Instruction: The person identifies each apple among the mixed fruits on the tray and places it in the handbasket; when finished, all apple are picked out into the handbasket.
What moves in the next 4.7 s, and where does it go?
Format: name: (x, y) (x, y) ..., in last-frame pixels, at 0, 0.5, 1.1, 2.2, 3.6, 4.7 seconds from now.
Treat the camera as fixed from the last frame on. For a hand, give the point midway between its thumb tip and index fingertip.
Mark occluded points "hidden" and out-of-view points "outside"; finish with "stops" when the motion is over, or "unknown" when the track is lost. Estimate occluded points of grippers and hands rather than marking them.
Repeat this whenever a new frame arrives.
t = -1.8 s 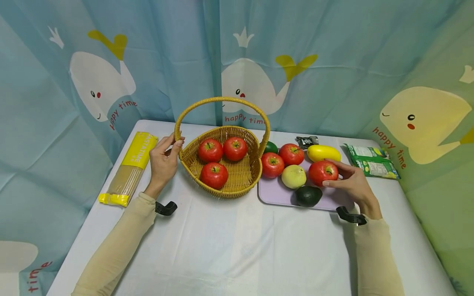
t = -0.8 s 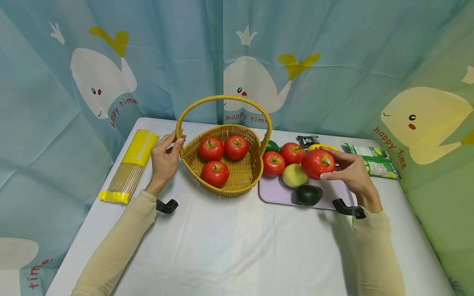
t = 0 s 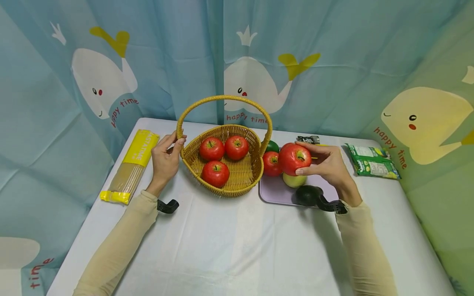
red apple: (294, 160) (275, 160) (258, 160) (239, 162) (242, 172) (244, 172)
right hand: (306, 157) (285, 158) (268, 157) (246, 159) (248, 167) (270, 161)

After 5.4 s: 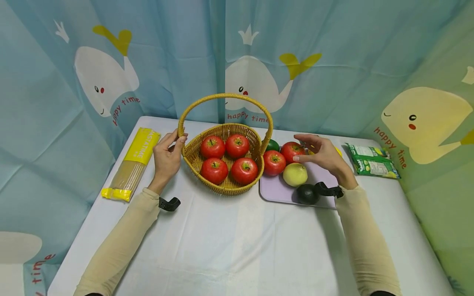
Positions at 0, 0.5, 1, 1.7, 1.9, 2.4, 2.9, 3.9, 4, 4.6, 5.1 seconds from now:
red apple: (292, 152) (292, 152) (293, 152) (293, 153) (293, 153) (297, 150) (300, 147) (287, 147) (284, 150) (275, 155) (251, 158)
right hand: (303, 148) (304, 148) (303, 149) (302, 149) (302, 149) (306, 146) (310, 143) (297, 145) (295, 147) (285, 151) (261, 155)

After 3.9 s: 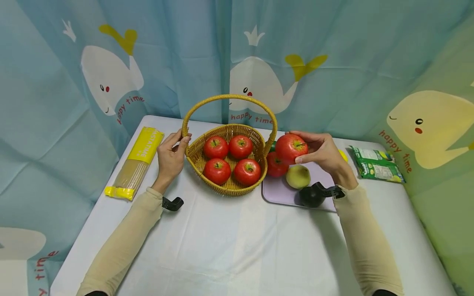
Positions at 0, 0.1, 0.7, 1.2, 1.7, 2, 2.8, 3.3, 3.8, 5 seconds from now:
red apple: (291, 149) (288, 152) (279, 157) (255, 159) (234, 152) (220, 149) (207, 148) (201, 150) stops
right hand: (301, 147) (299, 149) (288, 153) (265, 156) (242, 149) (230, 145) (214, 143) (208, 146) (210, 148) (228, 148)

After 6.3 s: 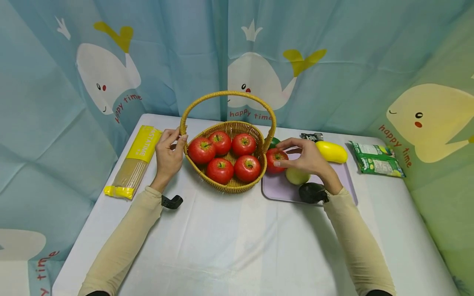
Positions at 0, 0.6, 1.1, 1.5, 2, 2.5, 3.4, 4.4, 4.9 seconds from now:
red apple: (276, 160) (276, 160) (276, 160) (276, 160) (278, 156) (283, 148) (281, 151) (251, 155) (241, 151)
right hand: (286, 157) (285, 158) (284, 160) (284, 160) (287, 156) (293, 147) (292, 150) (260, 153) (247, 148)

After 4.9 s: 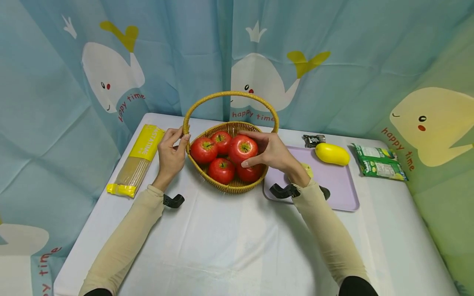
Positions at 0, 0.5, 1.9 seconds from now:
red apple: (244, 151) (238, 149) (234, 148)

